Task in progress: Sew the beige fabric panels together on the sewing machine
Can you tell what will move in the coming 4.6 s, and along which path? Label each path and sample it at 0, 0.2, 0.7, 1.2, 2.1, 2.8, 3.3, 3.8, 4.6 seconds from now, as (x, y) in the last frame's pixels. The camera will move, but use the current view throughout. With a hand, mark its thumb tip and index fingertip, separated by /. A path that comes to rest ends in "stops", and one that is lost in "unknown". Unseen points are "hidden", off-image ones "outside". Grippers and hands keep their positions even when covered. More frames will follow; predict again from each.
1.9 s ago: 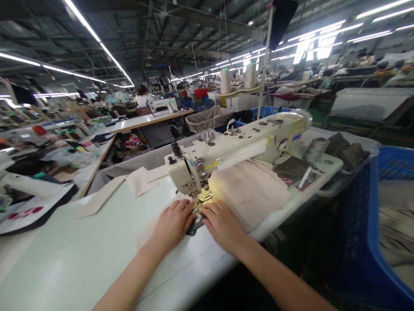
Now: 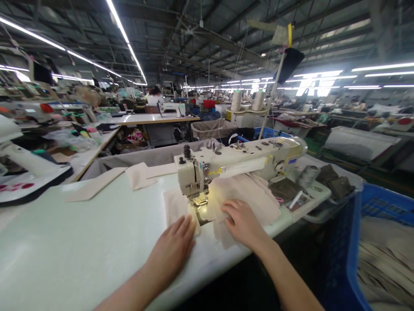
beige fabric panel: (179, 213) (160, 191) (166, 174) stops
beige fabric panel: (234, 207) (233, 209) (218, 234) (172, 237) (167, 244) (171, 245) (172, 247) (179, 239) (183, 208)
left hand: (189, 236)/(195, 222) (175, 208)/(178, 205) (188, 253)/(200, 250) (148, 249)/(143, 259) (149, 247)/(142, 256) (143, 243)/(137, 237) (141, 249)/(138, 232) (154, 245)/(165, 236) (185, 204)/(188, 197)
right hand: (229, 217)/(220, 211) (223, 211)/(221, 212) (195, 271)/(194, 258) (203, 236)/(201, 217) (201, 233)/(197, 235) (203, 234)/(199, 239) (203, 235)/(199, 241) (200, 238)/(198, 232) (193, 237)/(193, 226)

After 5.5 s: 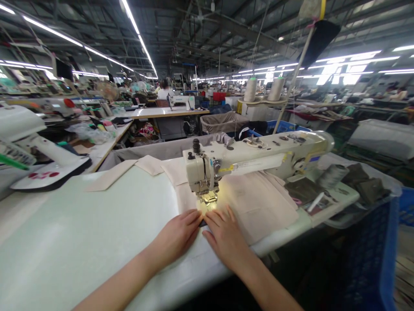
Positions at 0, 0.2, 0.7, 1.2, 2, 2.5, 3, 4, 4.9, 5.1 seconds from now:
beige fabric panel: (189, 200) (188, 198) (186, 192) (168, 228) (168, 210) (166, 210) (170, 216) (177, 229) (170, 226) (170, 226)
left hand: (201, 228)/(207, 224) (199, 219)/(204, 219) (194, 209)/(201, 203) (201, 235)/(206, 228) (199, 215)/(203, 212) (197, 208)/(201, 205) unknown
right hand: (204, 230)/(200, 221) (201, 223)/(199, 214) (202, 227)/(198, 218) (209, 234)/(203, 227) (204, 213)/(202, 211) (203, 225)/(200, 221) (207, 223)/(201, 220) (207, 239)/(207, 244) (205, 227)/(205, 229) (207, 229)/(203, 228)

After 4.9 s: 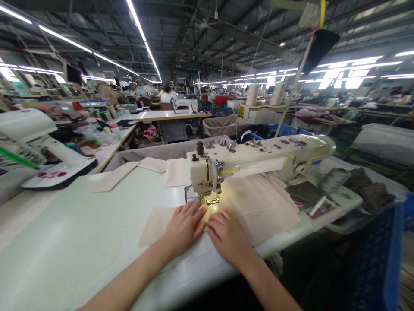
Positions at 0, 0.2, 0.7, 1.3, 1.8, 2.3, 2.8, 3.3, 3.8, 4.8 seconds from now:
beige fabric panel: (173, 226) (173, 226) (176, 223) (173, 205) (170, 202) (170, 205) (205, 258) (207, 254) (204, 235) (196, 218)
beige fabric panel: hidden hidden hidden hidden hidden hidden hidden hidden (255, 206) (244, 209)
left hand: (203, 221)/(207, 210) (203, 222)/(207, 210) (203, 229)/(209, 221) (203, 213)/(206, 215) (200, 208)/(206, 205) (199, 206)/(204, 202) (200, 221)/(206, 219) (200, 219)/(205, 214) (205, 240)/(214, 231) (204, 244)/(210, 230)
right hand: (207, 227)/(207, 230) (209, 230)/(205, 229) (210, 233)/(205, 228) (204, 216)/(203, 214) (208, 227)/(203, 223) (207, 229)/(202, 224) (204, 234)/(203, 229) (204, 233)/(204, 227) (209, 244)/(208, 232) (237, 215)/(231, 209)

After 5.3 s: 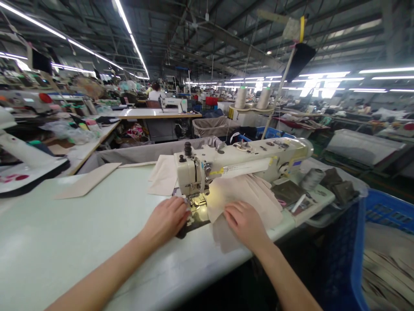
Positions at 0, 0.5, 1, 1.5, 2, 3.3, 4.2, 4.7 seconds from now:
beige fabric panel: (233, 212) (186, 260) (176, 242) (172, 241) (172, 240) (177, 242) (181, 206) (181, 205)
left hand: (187, 210)/(187, 208) (150, 274)/(176, 259) (156, 244)/(155, 248) (151, 244)/(149, 249) (154, 244)/(145, 258) (152, 247)/(163, 240) (186, 203)/(190, 194) (186, 200)/(190, 194)
right hand: (226, 212)/(222, 215) outside/(193, 260) (201, 239)/(213, 207) (202, 232)/(198, 232) (202, 231)/(198, 231) (201, 236)/(196, 233) (190, 236)/(190, 225) (191, 230)/(191, 225)

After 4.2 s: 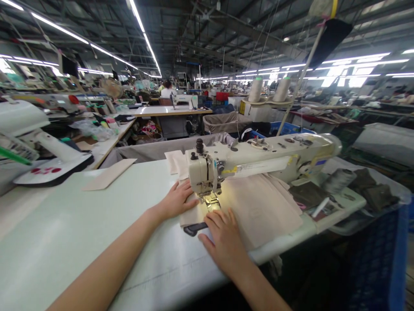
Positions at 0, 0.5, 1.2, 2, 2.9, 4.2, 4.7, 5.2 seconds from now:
beige fabric panel: (192, 203) (191, 202) (189, 197) (169, 206) (169, 218) (174, 203) (182, 224) (173, 227)
left hand: (197, 200)/(200, 191) (197, 198)/(200, 191) (199, 215)/(205, 214) (197, 225)/(199, 223) (201, 224)/(201, 222) (189, 201)/(200, 202) (168, 212)/(164, 210) (200, 225)/(207, 216)
right hand: (200, 234)/(201, 223) (201, 228)/(202, 223) (201, 220)/(199, 212) (205, 229)/(202, 222) (204, 220)/(204, 216) (212, 223)/(206, 219) (221, 233)/(206, 230) (215, 234)/(205, 237)

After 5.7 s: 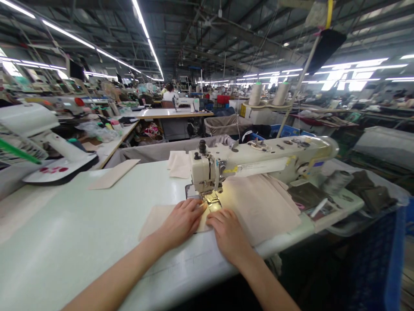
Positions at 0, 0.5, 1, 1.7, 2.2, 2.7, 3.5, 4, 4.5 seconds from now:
beige fabric panel: (173, 222) (172, 222) (172, 211) (171, 200) (199, 248) (199, 231) (195, 218) (179, 186) hidden
beige fabric panel: hidden hidden hidden hidden hidden (256, 207) (245, 210) (243, 211) (230, 234)
left hand: (200, 218)/(208, 210) (200, 219)/(207, 213) (201, 225)/(207, 222) (196, 210)/(203, 202) (202, 239)/(204, 241) (201, 225)/(206, 220) (200, 239)/(207, 226) (183, 197)/(187, 192) (200, 234)/(219, 222)
right hand: (213, 224)/(206, 227) (214, 227)/(205, 227) (212, 223)/(203, 220) (210, 223)/(201, 219) (209, 234)/(206, 232) (208, 218)/(207, 219) (231, 215)/(227, 213) (235, 217)/(240, 228) (209, 236)/(212, 249)

